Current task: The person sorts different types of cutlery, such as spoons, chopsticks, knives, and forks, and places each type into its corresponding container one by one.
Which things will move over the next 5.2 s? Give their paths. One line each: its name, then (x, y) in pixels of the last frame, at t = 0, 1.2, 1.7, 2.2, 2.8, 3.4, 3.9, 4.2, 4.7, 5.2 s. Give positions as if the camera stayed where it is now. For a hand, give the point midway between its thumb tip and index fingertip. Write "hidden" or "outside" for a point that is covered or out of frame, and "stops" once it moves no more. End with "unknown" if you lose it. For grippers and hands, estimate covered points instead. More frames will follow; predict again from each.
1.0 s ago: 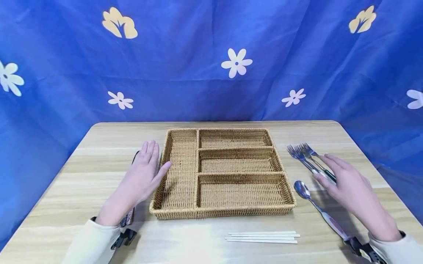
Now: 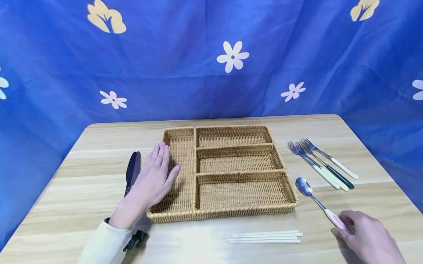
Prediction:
spoon with pink bunny handle: (326, 210) (326, 210) (325, 206) (327, 188) (311, 165) (302, 155) (288, 144) (276, 138) (257, 134) (243, 131)
right hand: (326, 228) (322, 221) (324, 214) (327, 197) (310, 172) (300, 159) (286, 149) (275, 142) (257, 137) (244, 133)

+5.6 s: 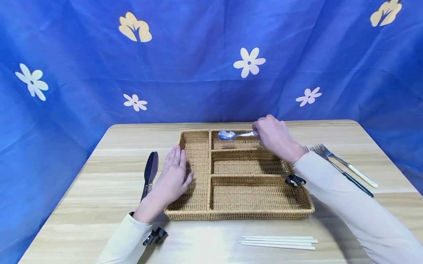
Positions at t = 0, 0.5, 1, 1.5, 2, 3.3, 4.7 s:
spoon with pink bunny handle: (251, 134) (245, 137) (244, 140) (242, 130) (242, 136) (242, 143) (242, 143)
right hand: (248, 134) (242, 138) (242, 141) (241, 130) (236, 137) (237, 141) (320, 154)

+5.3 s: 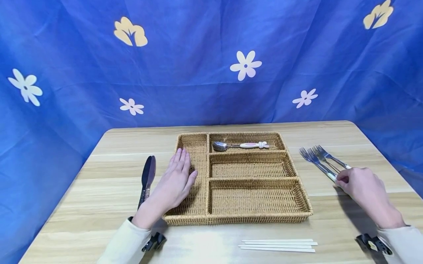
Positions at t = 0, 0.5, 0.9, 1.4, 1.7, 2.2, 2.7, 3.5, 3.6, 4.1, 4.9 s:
fork with pale green handle: (328, 174) (328, 174) (328, 174) (326, 177) (325, 177) (324, 169) (322, 165) (311, 161) (309, 161) (299, 159) (282, 161)
right hand: (326, 183) (329, 187) (330, 189) (328, 190) (326, 191) (327, 183) (325, 178) (313, 169) (312, 168) (303, 167) (287, 169)

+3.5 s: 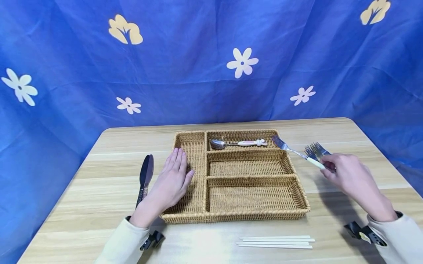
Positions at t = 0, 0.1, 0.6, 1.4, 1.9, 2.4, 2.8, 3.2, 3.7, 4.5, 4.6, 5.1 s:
fork with pale green handle: (308, 158) (306, 158) (296, 157) (280, 159) (271, 164) (268, 169) (265, 173) (263, 177) (260, 181) (256, 193) (254, 195) (252, 195)
right hand: (311, 167) (309, 165) (301, 164) (285, 167) (275, 168) (271, 174) (269, 177) (266, 182) (263, 184) (262, 196) stops

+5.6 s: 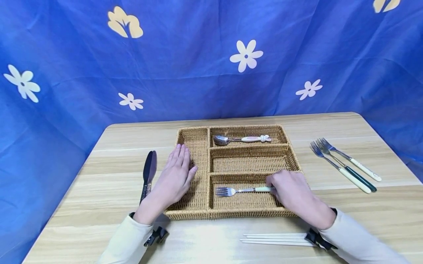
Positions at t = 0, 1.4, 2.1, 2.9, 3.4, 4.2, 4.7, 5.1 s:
right hand: (264, 191) (319, 170) (343, 174) (342, 181) (341, 182) (337, 180) (333, 175) (329, 175)

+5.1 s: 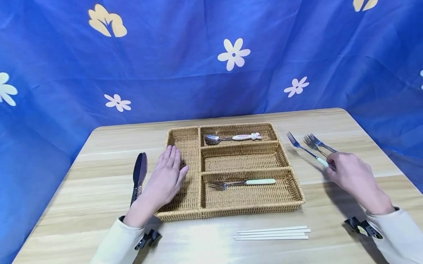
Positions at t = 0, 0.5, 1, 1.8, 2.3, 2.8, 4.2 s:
fork with pale green handle: (318, 158) (315, 159) (312, 159) (296, 165) (282, 170) (268, 176) (249, 191)
right hand: (318, 170) (316, 169) (314, 167) (299, 171) (285, 174) (270, 178) (253, 191)

